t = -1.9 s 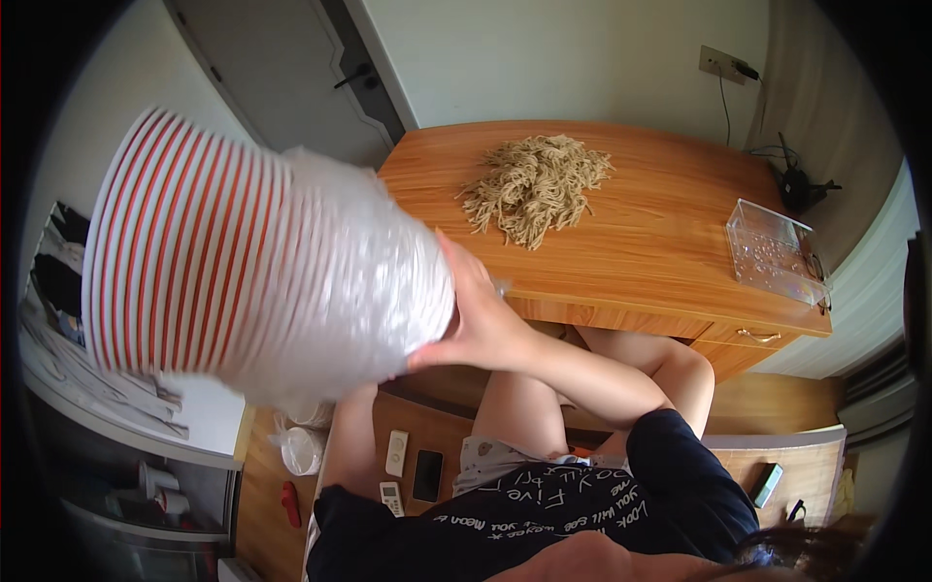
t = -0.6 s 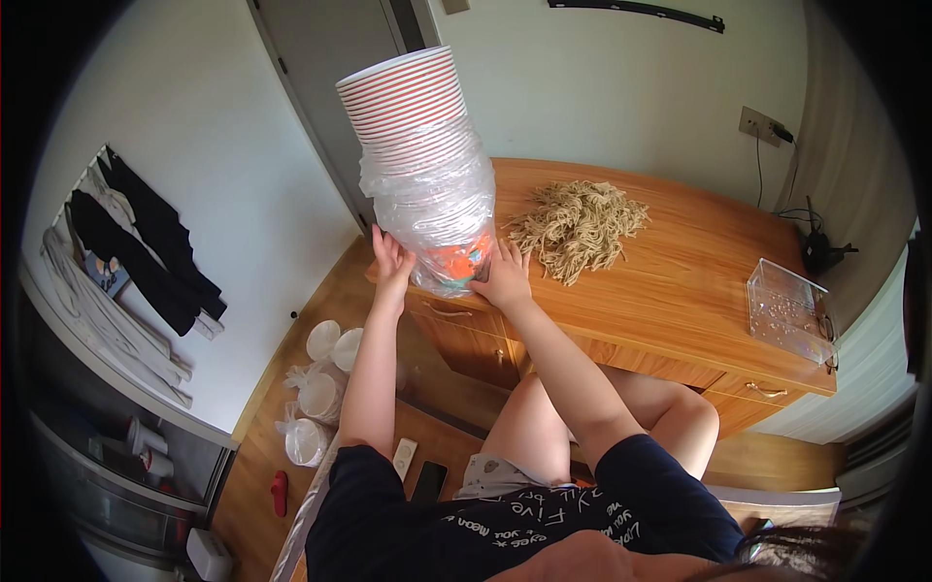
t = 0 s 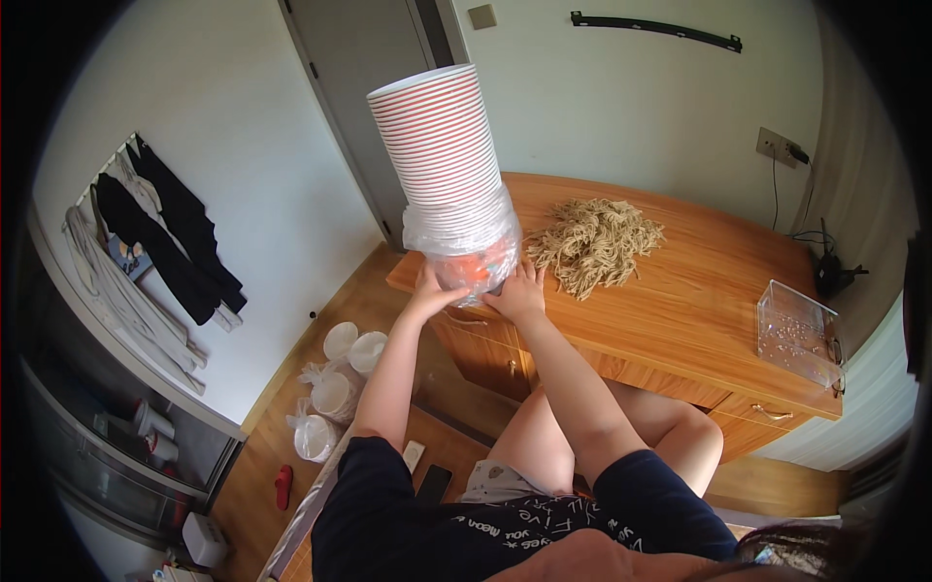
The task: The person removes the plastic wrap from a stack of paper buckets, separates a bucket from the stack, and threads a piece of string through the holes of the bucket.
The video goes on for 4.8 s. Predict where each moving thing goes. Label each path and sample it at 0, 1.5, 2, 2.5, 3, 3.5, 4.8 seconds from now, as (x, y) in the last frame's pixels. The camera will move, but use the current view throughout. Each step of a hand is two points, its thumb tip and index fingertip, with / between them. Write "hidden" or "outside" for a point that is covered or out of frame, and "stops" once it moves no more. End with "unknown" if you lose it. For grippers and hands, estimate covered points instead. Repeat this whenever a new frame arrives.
orange paper bucket: hidden (436, 72) (446, 70) (445, 67) (447, 68) (444, 67) (465, 11)
left hand: (458, 283)/(424, 244) (430, 90)/(416, 80) (443, 76)/(433, 81) (439, 75)/(428, 80) (436, 75)/(427, 75) (444, 79)/(437, 93) (453, 18)/(428, 14)
right hand: (476, 299)/(507, 259) (501, 277)/(516, 255) (500, 279)/(508, 267) (496, 282)/(507, 267) stops

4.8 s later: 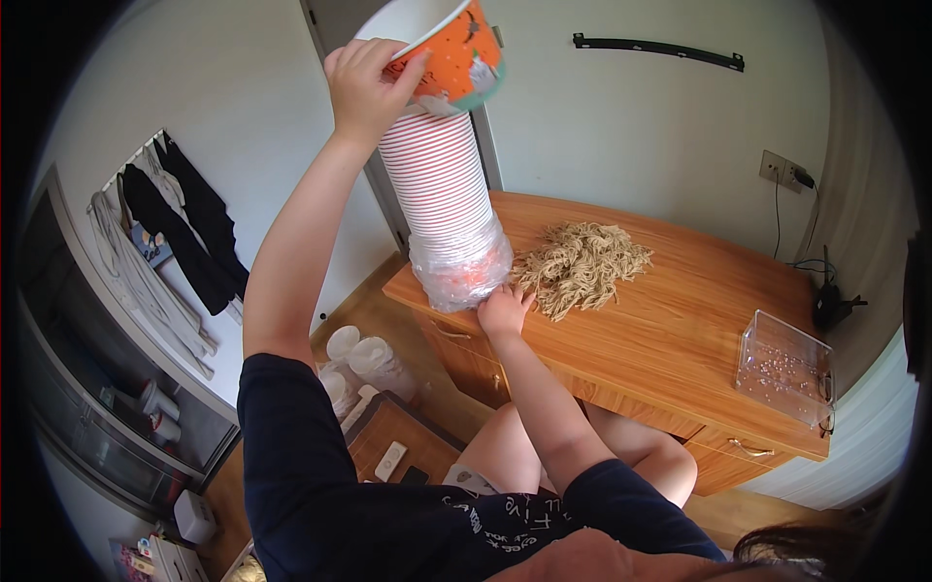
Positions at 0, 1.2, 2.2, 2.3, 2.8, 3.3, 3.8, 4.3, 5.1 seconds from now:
orange paper bucket: (437, 52) (542, 375) (556, 451) (557, 450) (559, 449) (558, 441) (526, 429) (531, 422) (534, 428)
left hand: (425, 60)/(405, 56) (462, 360)/(481, 348) (457, 338)/(531, 344) (463, 368)/(538, 371) (468, 372)/(543, 375) (495, 363)/(566, 375) (528, 384)/(542, 368) (538, 375)/(550, 366) (550, 374)/(555, 365)

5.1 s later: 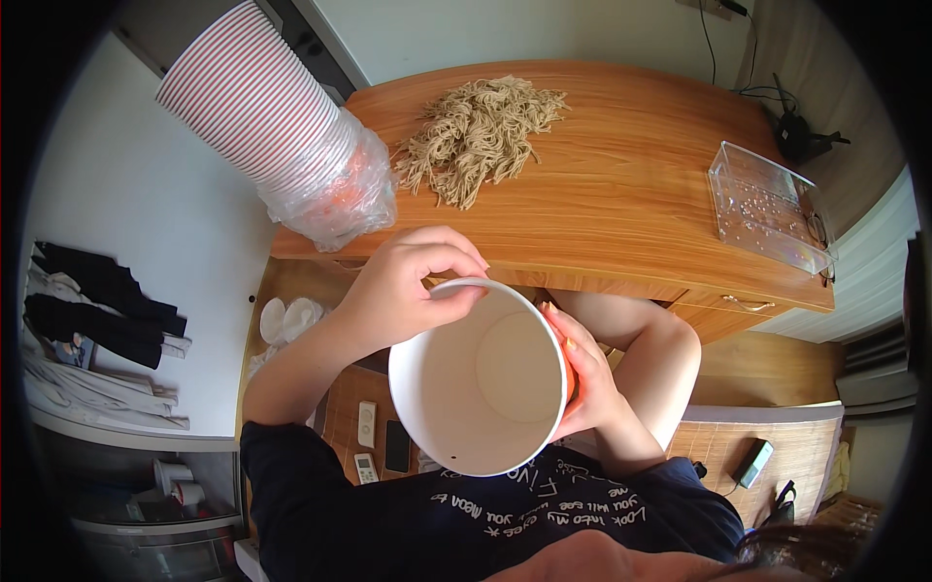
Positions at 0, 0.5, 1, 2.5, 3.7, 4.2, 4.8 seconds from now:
orange paper bucket: (482, 375) (488, 377) (502, 377) (497, 352) (544, 336) (597, 326) (616, 306)
left hand: (477, 293)/(478, 279) (471, 292)/(477, 281) (493, 300)/(489, 283) (663, 223)/(668, 220) (459, 172)/(460, 164) (425, 202)/(430, 197) (436, 201)/(437, 196)
right hand: (525, 445)/(562, 337) (528, 446)/(566, 338) (534, 444)/(579, 340) (524, 412)/(548, 317) (593, 323)/(556, 289) (589, 362)/(576, 315) (573, 347)/(585, 293)

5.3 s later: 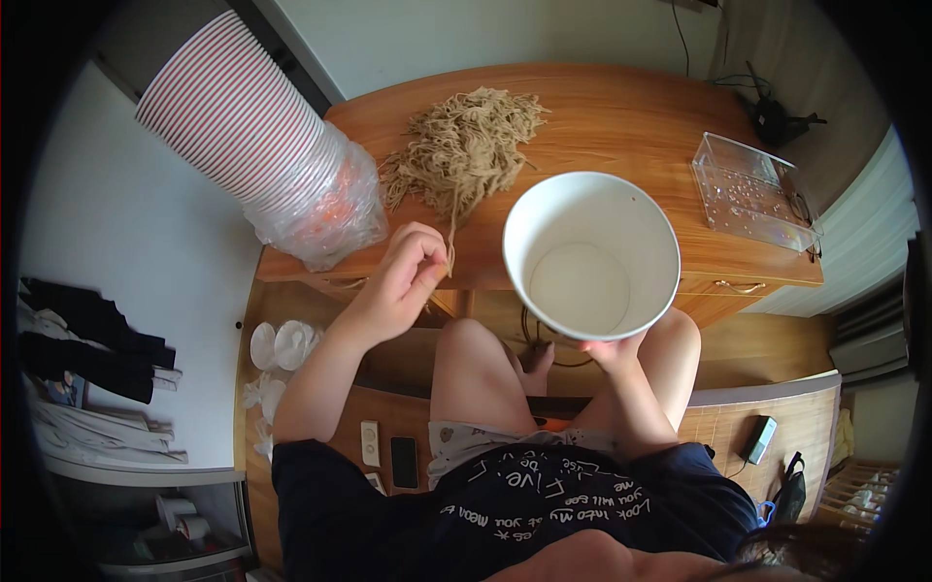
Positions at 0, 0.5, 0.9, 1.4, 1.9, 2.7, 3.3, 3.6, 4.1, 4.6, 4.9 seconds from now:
orange paper bucket: (591, 258) (593, 206) (599, 200) stops
pile of tan strings: (463, 150) (444, 209) (442, 208) (442, 208) (442, 208) (442, 208) (461, 177) (455, 143) stops
piece of tan string: (451, 247) (428, 283) (429, 302) (436, 313) (472, 295) (475, 309) (510, 340) (540, 386) (551, 437) (519, 474) (521, 516)
left hand: (441, 270)/(437, 265) (398, 274)/(401, 275) (412, 304)/(412, 302) (427, 321)/(426, 319) (393, 319)/(393, 314) (471, 303)/(470, 265) (477, 206)/(482, 180) (449, 169)/(453, 140) (545, 398)/(576, 367) (487, 475)/(511, 474) (478, 525)/(510, 516)
right hand: (573, 344)/(641, 271) (573, 277)/(659, 233) (485, 344)/(496, 323) (443, 328)/(448, 316) (517, 313)/(524, 307) (472, 339)/(466, 321) (531, 475)/(526, 470) (581, 530)/(577, 525) (550, 371)/(547, 348) (536, 488)/(543, 438) (532, 520)/(542, 495)

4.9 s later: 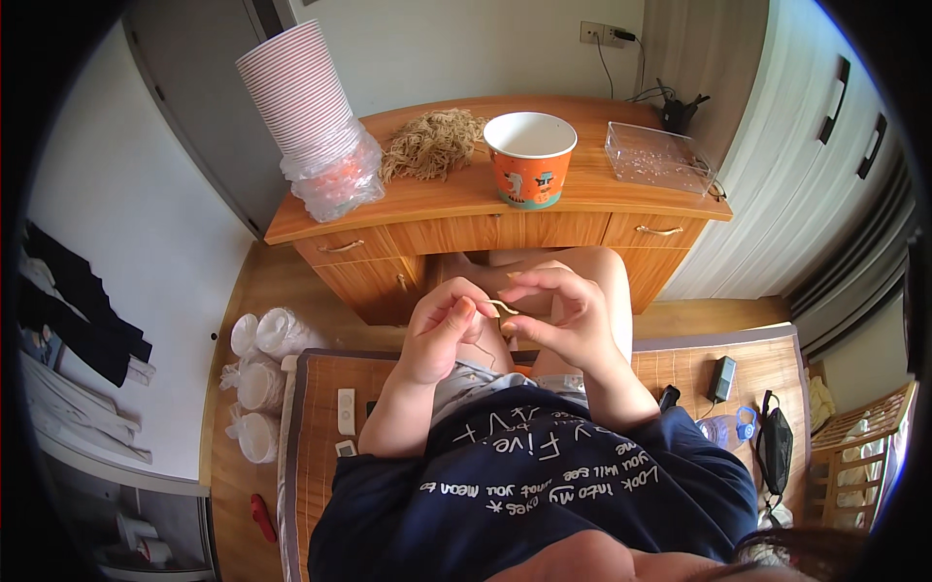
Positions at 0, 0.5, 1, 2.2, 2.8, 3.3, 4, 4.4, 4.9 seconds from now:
piece of tan string: (497, 306) (497, 320) (490, 330) (516, 293) (513, 269) (490, 179) (504, 177) (504, 166) (510, 156)
left hand: (463, 298)/(488, 311) (455, 320)/(478, 333) (468, 336)/(498, 351) (512, 302)/(511, 310) (513, 278)/(517, 278) (486, 185)/(486, 190) (501, 179)/(500, 186) (501, 175)/(502, 183) (513, 189)/(518, 189)
right hand: (507, 328)/(510, 279) (521, 325)/(536, 300) (501, 322)/(513, 307) (526, 288)/(527, 271) (512, 272)/(522, 246) (532, 176)/(525, 147) (522, 147)/(506, 127) (514, 157)/(507, 138) (521, 147)/(519, 132)

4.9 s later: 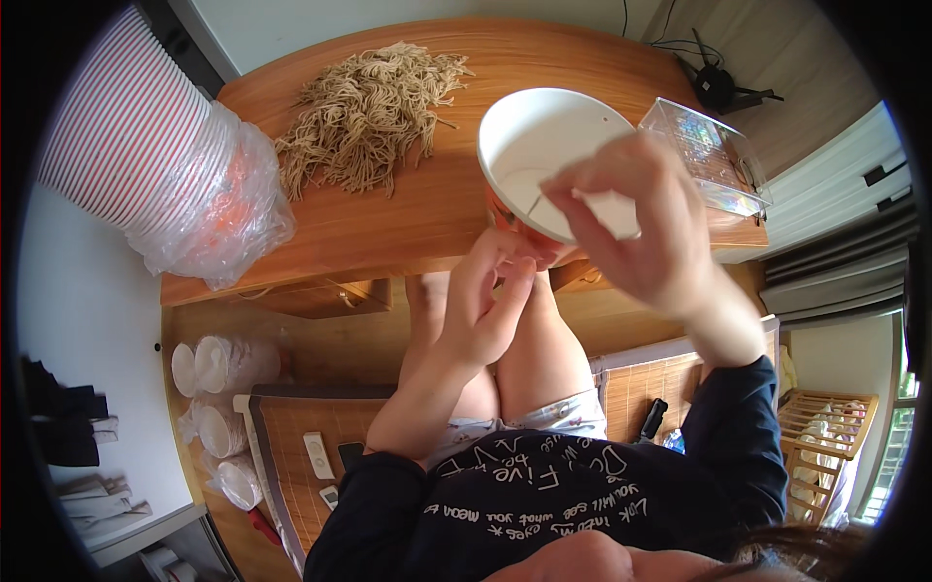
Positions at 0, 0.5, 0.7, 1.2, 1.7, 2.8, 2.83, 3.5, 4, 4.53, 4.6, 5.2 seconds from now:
orange paper bucket: (553, 172) (579, 178) (579, 179) (582, 188) stops
piece of tan string: (536, 204) (575, 258) (569, 263) (569, 275) (562, 264) (564, 270) (565, 269) (560, 270) (555, 270) (568, 272) (571, 270) (560, 275)
left hand: (533, 262)/(537, 250) (571, 278)/(577, 274) (565, 280)/(568, 277) (546, 283)/(545, 278) (550, 287)/(548, 278) (560, 298)/(554, 268) (561, 298)/(556, 270) (552, 294)/(562, 274) (551, 290)/(544, 276) (556, 291)/(550, 276) (554, 289)/(549, 273) (546, 288)/(541, 276)
right hand: (568, 202)/(583, 189) (572, 292)/(602, 291) (562, 296)/(597, 288) (568, 321)/(603, 300) (542, 319)/(577, 303) (571, 303)/(598, 293) (571, 303)/(598, 293) (569, 301)/(598, 290) (560, 289)/(598, 285) (561, 291)/(607, 292) (563, 290)/(609, 292) (566, 299)/(597, 295)

